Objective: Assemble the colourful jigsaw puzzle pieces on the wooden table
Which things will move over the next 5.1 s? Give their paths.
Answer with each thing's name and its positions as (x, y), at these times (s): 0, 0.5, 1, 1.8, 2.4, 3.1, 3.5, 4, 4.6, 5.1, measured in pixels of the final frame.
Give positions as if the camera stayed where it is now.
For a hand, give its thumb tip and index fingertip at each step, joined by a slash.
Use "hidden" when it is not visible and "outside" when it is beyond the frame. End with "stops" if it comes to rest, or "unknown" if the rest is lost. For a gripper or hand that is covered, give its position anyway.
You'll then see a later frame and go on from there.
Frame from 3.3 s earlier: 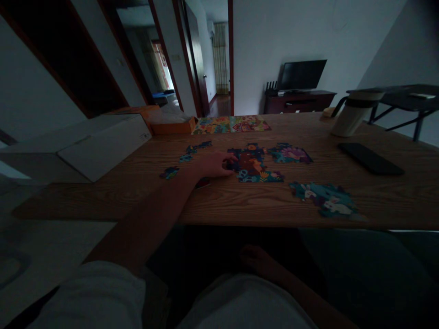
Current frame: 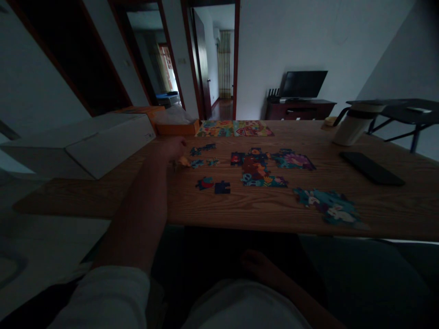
blue and green jigsaw piece: (183, 161) (180, 169) stops
teal patterned jigsaw piece: (197, 164) (197, 164) (198, 162) (222, 167) (208, 168) stops
dark navy jigsaw piece: hidden hidden hidden hidden hidden hidden hidden (211, 155) (273, 159) (275, 167)
left hand: (185, 153)/(188, 147) (195, 149)/(197, 143) (197, 166)/(203, 154) (221, 162)/(223, 155) (212, 160)/(216, 152) (202, 169)/(203, 156) (204, 164)/(210, 161) (216, 159)/(215, 159) (264, 159)/(268, 160) (257, 167)/(262, 165)
right hand: (243, 264)/(240, 267) (242, 263)/(240, 266) (243, 263)/(240, 267) (241, 263)/(240, 266) (242, 263)/(241, 268) (241, 262)/(240, 266) (247, 273)/(243, 274) (300, 240)/(283, 235) (280, 161)/(271, 155) (282, 163)/(276, 163)

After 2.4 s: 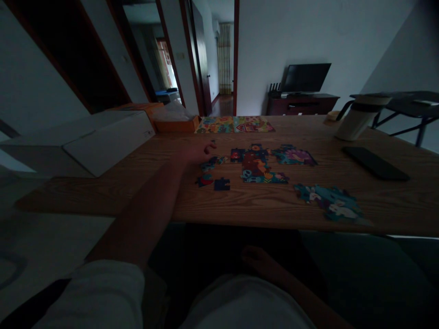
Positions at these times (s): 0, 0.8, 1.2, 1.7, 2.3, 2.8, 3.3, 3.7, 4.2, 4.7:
dark navy jigsaw piece: hidden hidden hidden (211, 152) (273, 155) (275, 163) (273, 167) (278, 160) (277, 151) (272, 153)
left hand: (211, 157)/(215, 149) (201, 166)/(203, 153) (204, 161)/(210, 157) (215, 155)/(214, 156) (264, 155)/(268, 156) (257, 163)/(262, 161) (262, 168)/(264, 169) (265, 170)/(262, 173) (269, 166)/(270, 157) (268, 158)/(272, 155)
right hand: (242, 259)/(241, 263) (242, 258)/(240, 262) (248, 269)/(243, 270) (300, 237)/(282, 232) (280, 157)/(271, 151) (282, 159)/(276, 160) (282, 163)/(277, 163) (284, 157)/(278, 158) (281, 151)/(277, 142) (275, 155)/(276, 160)

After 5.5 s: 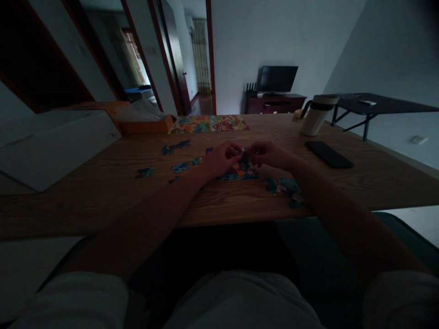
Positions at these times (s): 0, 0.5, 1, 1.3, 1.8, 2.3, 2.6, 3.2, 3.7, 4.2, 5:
dark navy jigsaw piece: (244, 158) (264, 133) (267, 133) (263, 161) (264, 161) (256, 155) (256, 158) (255, 152) (283, 118) (263, 134) (246, 158)
left hand: (240, 158)/(240, 151) (236, 161)/(238, 157) (236, 164)/(236, 162) (237, 164)/(236, 163) (237, 165)/(237, 163) (233, 160)/(233, 158) (226, 153)/(228, 152) (217, 146)/(221, 144) (210, 140)/(213, 138) (209, 141)/(211, 138) (212, 168)/(207, 167)
right hand: (249, 160)/(247, 157) (267, 135)/(273, 135) (269, 134)/(278, 133) (264, 159)/(272, 159) (264, 160)/(262, 157) (260, 155)/(262, 153) (259, 157)/(259, 155) (259, 150)/(254, 145) (290, 115)/(286, 109) (265, 132)/(264, 127) (246, 158)/(244, 152)

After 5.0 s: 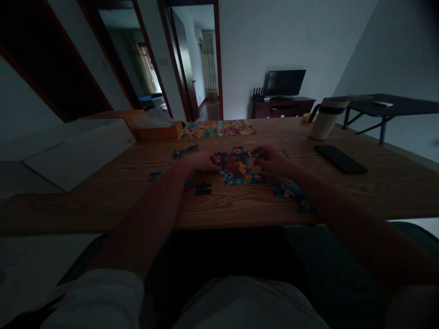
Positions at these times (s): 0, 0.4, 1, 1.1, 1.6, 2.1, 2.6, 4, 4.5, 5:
dark blue jigsaw piece: (203, 188) (203, 188) (203, 188) (203, 188) (203, 188) (203, 188) (203, 188) (203, 188) (203, 188) (212, 175)
left hand: (220, 171)/(215, 170) (221, 169)/(217, 165) (222, 174)/(218, 166) (223, 175)/(218, 167) (221, 176)/(222, 163) (223, 171)/(222, 162) (223, 175)/(227, 170) (211, 159)/(214, 151) (201, 196)/(205, 185) (219, 179)/(219, 173)
right hand: (253, 162)/(252, 156) (253, 164)/(251, 158) (253, 166)/(251, 160) (253, 166)/(250, 160) (253, 167)/(251, 160) (251, 172)/(251, 170) (245, 179)/(238, 170) (242, 184)/(231, 173) (250, 182)/(239, 177) (250, 181)/(240, 178)

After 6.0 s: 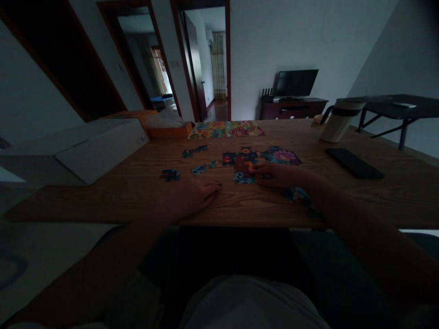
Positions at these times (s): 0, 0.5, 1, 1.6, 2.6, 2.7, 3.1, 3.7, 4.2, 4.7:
dark blue jigsaw piece: (207, 186) (197, 193) stops
teal patterned jigsaw piece: (198, 169) (198, 169) (198, 169) (223, 170) (229, 175) (229, 175) (228, 177) (233, 174) stops
teal jigsaw section with white figures: (301, 197) (301, 197) (301, 197) (301, 197) (301, 197) (301, 197) (301, 197) (301, 197) (305, 193) (309, 191)
left hand: (214, 194)/(219, 192) (189, 199)/(193, 199) (201, 173)/(202, 162) (226, 165)/(221, 163) (238, 183)/(235, 176) (238, 183)/(235, 176) (237, 183)/(236, 177) (239, 183)/(242, 179) (238, 182)/(241, 177) (237, 182)/(239, 176)
right hand: (257, 183)/(248, 177) (258, 183)/(249, 177) (258, 182)/(250, 178) (258, 182)/(249, 178) (259, 182)/(249, 177) (259, 182)/(250, 178) (259, 183)/(249, 178) (305, 149)/(299, 146) (288, 196)/(280, 181) (302, 192)/(294, 170)

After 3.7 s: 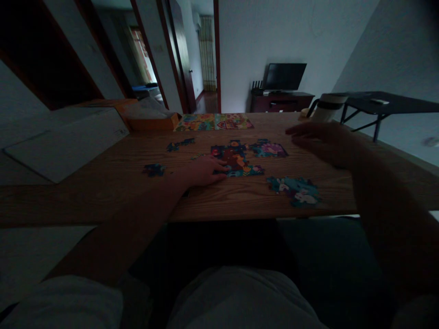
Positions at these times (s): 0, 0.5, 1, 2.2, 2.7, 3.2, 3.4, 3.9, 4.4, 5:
teal jigsaw section with white figures: (294, 190) (290, 185) (294, 183) (294, 183) (294, 183) (295, 182) (294, 182) (286, 175) (284, 171) (280, 169)
left hand: (227, 177)/(230, 174) (226, 176)/(230, 171) (225, 176)/(228, 171) (222, 177)/(226, 170) (218, 179)/(221, 166) (219, 177)/(221, 168) (222, 171)/(223, 164) (221, 173)/(221, 167) (222, 172)/(223, 167) (265, 170)/(257, 162)
right hand: (291, 142)/(286, 138) (274, 189)/(267, 174) (288, 185)/(280, 163) (282, 155)/(277, 151) (273, 140)/(271, 143) (299, 199)/(287, 170) (303, 200)/(290, 170) (293, 191)/(279, 164) (289, 185)/(277, 161) (284, 176)/(277, 163)

